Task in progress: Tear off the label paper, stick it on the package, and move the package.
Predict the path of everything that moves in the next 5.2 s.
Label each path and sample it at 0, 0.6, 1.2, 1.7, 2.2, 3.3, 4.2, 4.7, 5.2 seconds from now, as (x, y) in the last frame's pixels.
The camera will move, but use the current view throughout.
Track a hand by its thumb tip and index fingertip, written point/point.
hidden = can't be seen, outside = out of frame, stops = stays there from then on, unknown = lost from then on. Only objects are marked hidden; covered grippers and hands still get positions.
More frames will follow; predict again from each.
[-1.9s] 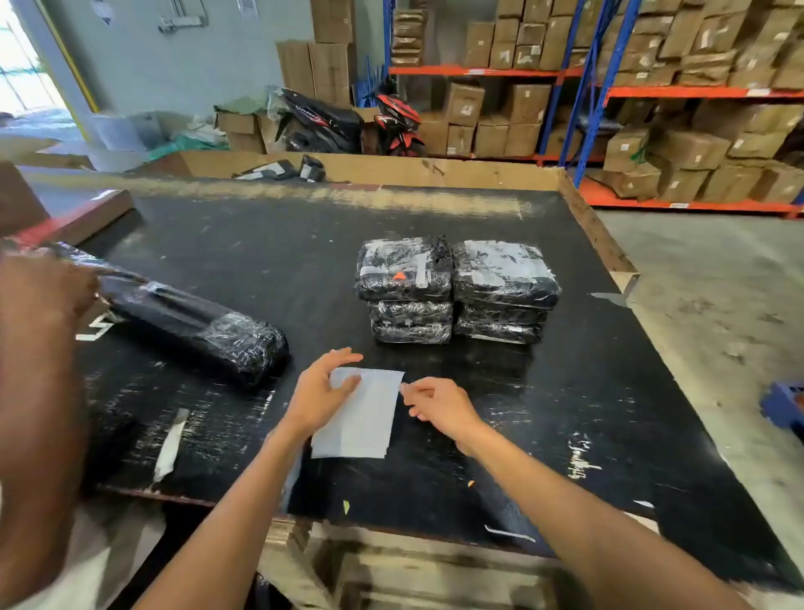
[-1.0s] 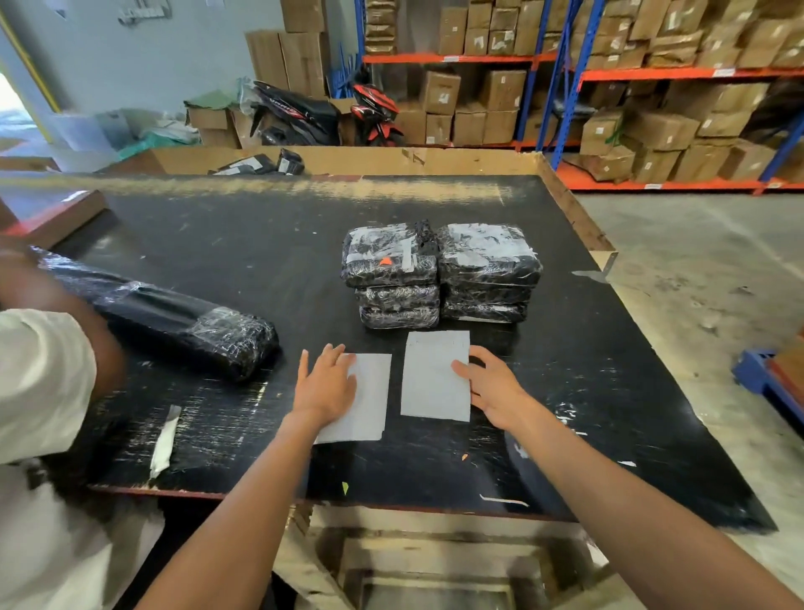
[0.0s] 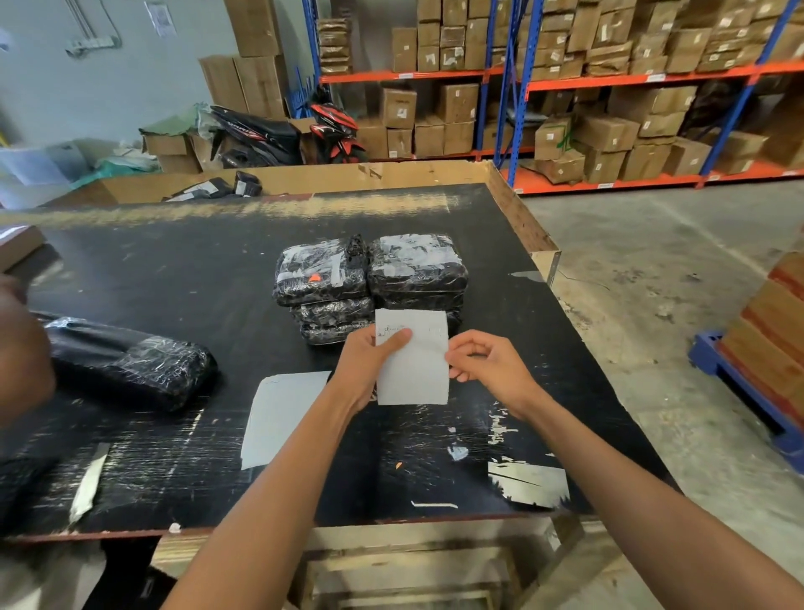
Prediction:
white shipping label: (412, 357) (396, 381) (402, 381) (402, 384) (400, 384) (452, 364) (444, 305) (398, 315) (397, 301)
white label backing paper: hidden hidden hidden hidden hidden hidden hidden (475, 337) (415, 387)
left hand: (409, 334)/(410, 333) (405, 340)/(404, 351) (412, 347)/(417, 358) (415, 347)/(414, 361) (417, 347)/(413, 361) (420, 319)/(426, 324) (395, 309)/(398, 304) (348, 303)/(348, 302) (353, 289)/(351, 288)
right hand: (446, 358)/(444, 353) (428, 363)/(426, 359) (437, 348)/(431, 352) (438, 350)/(432, 353) (436, 351)/(430, 358) (436, 330)/(427, 332) (439, 324)/(443, 321) (514, 348)/(499, 342) (460, 379)/(446, 372)

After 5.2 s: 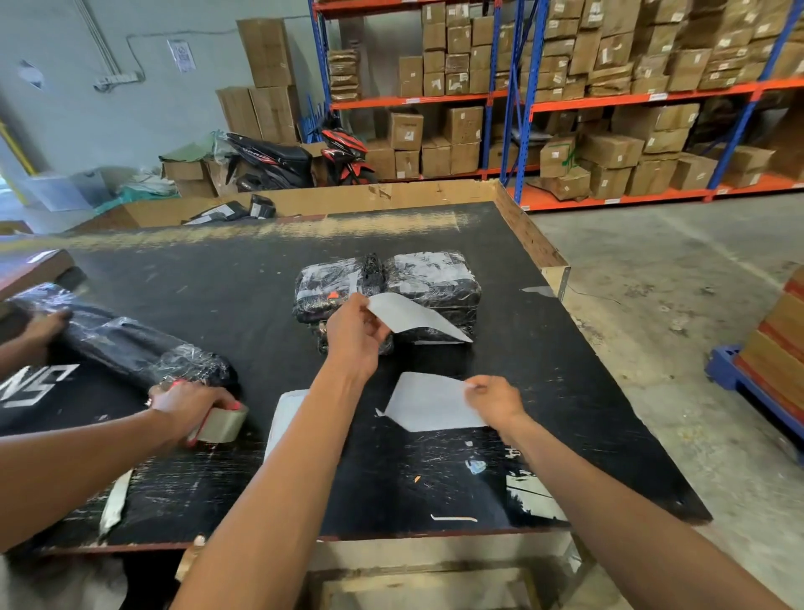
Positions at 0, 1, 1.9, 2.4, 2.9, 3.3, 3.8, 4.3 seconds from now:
white shipping label: (415, 316) (481, 313) (429, 253) (429, 259) (429, 255) (429, 268) (427, 277) (430, 271)
white label backing paper: (431, 401) (396, 428) stops
left hand: (371, 305)/(370, 304) (422, 302)/(426, 309) (402, 266)/(403, 259) (414, 276)/(403, 260) (418, 281)/(403, 252) (419, 267)/(425, 267) (410, 249)/(409, 254) (422, 292)/(409, 253)
right hand: (476, 392)/(461, 385) (495, 317)/(497, 310) (454, 260)/(459, 239) (453, 263)/(462, 244) (450, 272)/(461, 244) (451, 263)/(431, 267) (439, 252)/(432, 249) (445, 288)/(466, 260)

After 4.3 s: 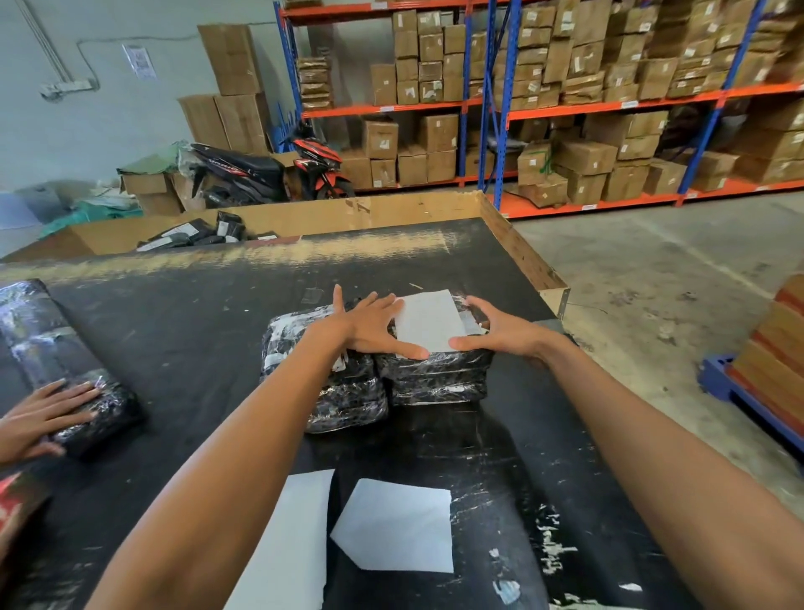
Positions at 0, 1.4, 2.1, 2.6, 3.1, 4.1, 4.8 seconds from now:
white shipping label: (430, 321) (520, 307) (562, 364) stops
black plastic-wrapped package: (433, 337) (515, 320) (566, 374) stops
white shipping label: hidden hidden hidden hidden (284, 562) (352, 489) (445, 475)
left hand: (423, 351)/(402, 297) (445, 289)/(438, 290) (464, 342)/(452, 319) (456, 365)/(444, 336) (296, 467)/(324, 447) (270, 506)/(268, 469) (430, 444)/(428, 426)
right hand: (450, 343)/(469, 301) (534, 313)/(530, 322) (585, 353)/(589, 362) (566, 366)/(567, 351) (359, 482)/(351, 477) (373, 463)/(379, 461) (465, 432)/(463, 423)

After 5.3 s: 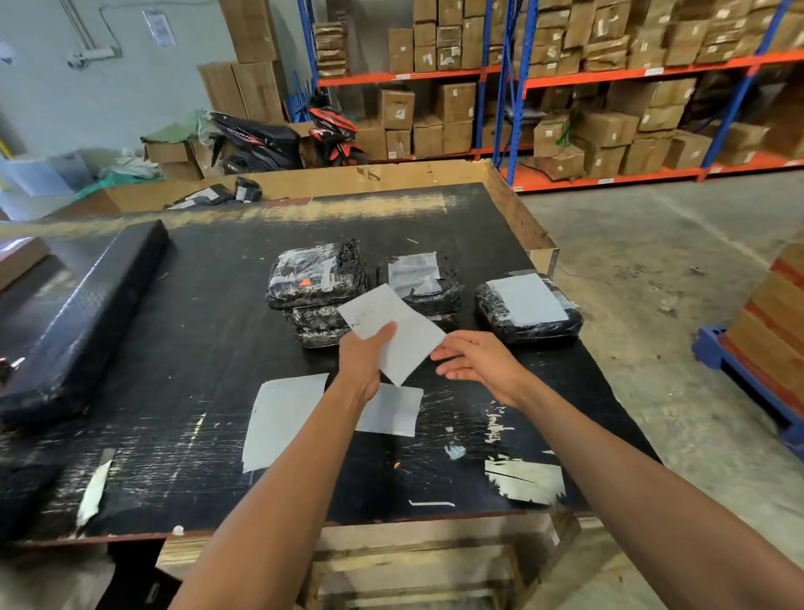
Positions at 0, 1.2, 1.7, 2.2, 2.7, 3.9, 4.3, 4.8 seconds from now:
white shipping label: (392, 331) (391, 333) (390, 331) (393, 330) (445, 354) (363, 300) (395, 321) (355, 291)
white label backing paper: hidden hidden hidden hidden hidden (383, 318) (424, 323) (484, 353)
left hand: (396, 327)/(388, 319) (393, 329)/(383, 321) (392, 326)/(382, 320) (398, 327)/(389, 322) (430, 305)/(432, 306) (343, 292)/(342, 291) (378, 303)/(381, 302) (324, 277)/(325, 276)
right hand: (442, 339)/(431, 344) (438, 343)/(432, 345) (437, 342)/(432, 343) (437, 338)/(434, 341) (442, 322)/(438, 326) (500, 328)/(494, 328) (414, 326)/(418, 322) (487, 378)/(484, 365)

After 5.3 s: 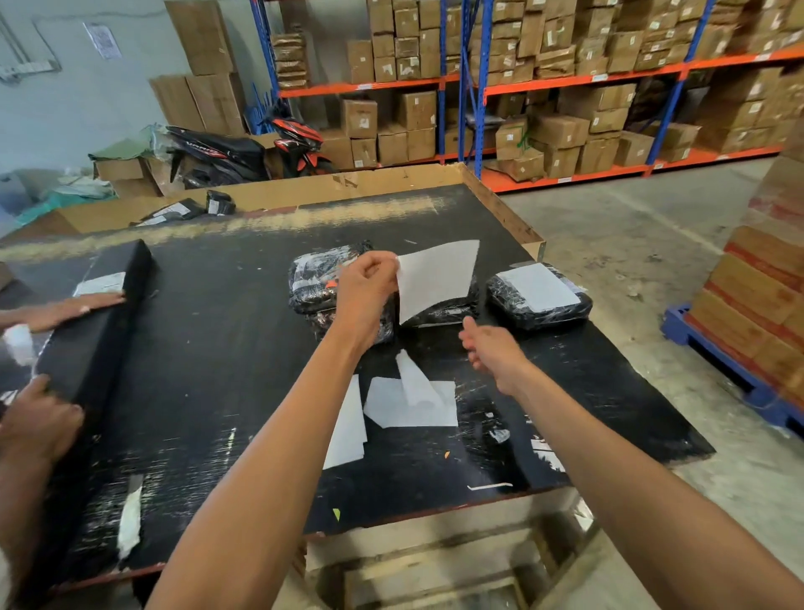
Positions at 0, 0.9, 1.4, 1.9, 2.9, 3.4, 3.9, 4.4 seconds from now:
white shipping label: (436, 278) (465, 265) (441, 245) (434, 256) (437, 267) (437, 273) (435, 270) (435, 279)
black plastic-wrapped package: (450, 303) (450, 303) (450, 303) (450, 303) (450, 303) (450, 303) (450, 303) (459, 265)
left hand: (397, 267)/(404, 267) (437, 265)/(435, 265) (413, 259)/(419, 251) (413, 276)/(411, 265) (424, 261)/(427, 271) (424, 259)/(414, 250) (442, 277)/(408, 262) (433, 284)/(399, 268)
right hand: (466, 317)/(460, 343) (464, 262)/(462, 249) (453, 252)/(456, 256) (448, 271)/(454, 272) (449, 255)/(435, 259) (437, 262)/(435, 250) (441, 262)/(452, 270) (447, 260)/(471, 260)

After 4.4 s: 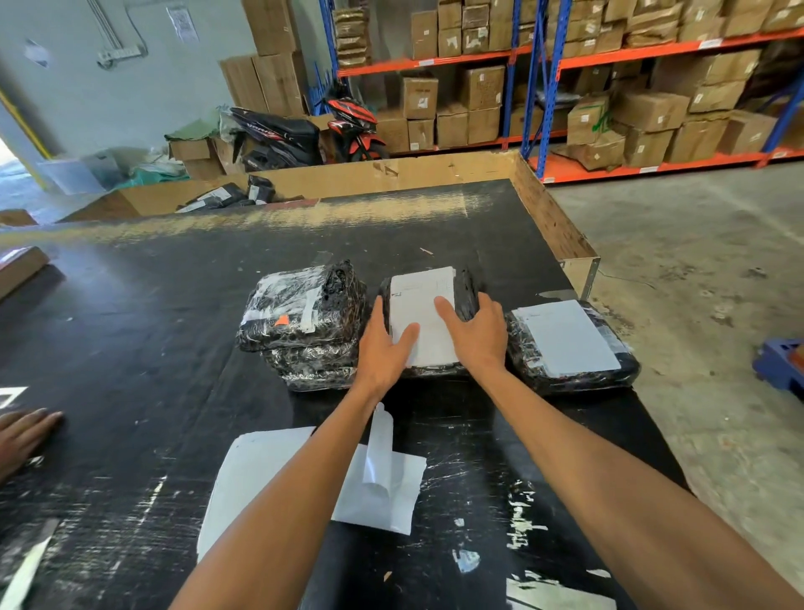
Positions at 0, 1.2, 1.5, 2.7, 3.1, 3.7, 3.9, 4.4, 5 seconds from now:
white shipping label: (423, 317) (566, 312) stops
black plastic-wrapped package: (428, 322) (559, 327) (561, 329) (570, 327) stops
white shipping label: (246, 475) (246, 475) (246, 475) (275, 491) (296, 468) (371, 403) (405, 387) (418, 387) (412, 397)
left hand: (418, 324)/(383, 297) (456, 337)/(450, 313) (457, 337)/(451, 314) (266, 455)/(278, 429) (254, 447)/(265, 421) (346, 388)/(363, 389) (390, 380)/(395, 369) (412, 353)/(414, 352) (408, 341)/(417, 347)
right hand: (438, 296)/(477, 291) (582, 280)/(585, 307) (580, 280)/(582, 314) (286, 462)/(307, 487) (302, 448)/(314, 457) (386, 394)/(385, 377) (426, 364)/(427, 351) (450, 375)/(448, 361) (432, 388)/(429, 378)

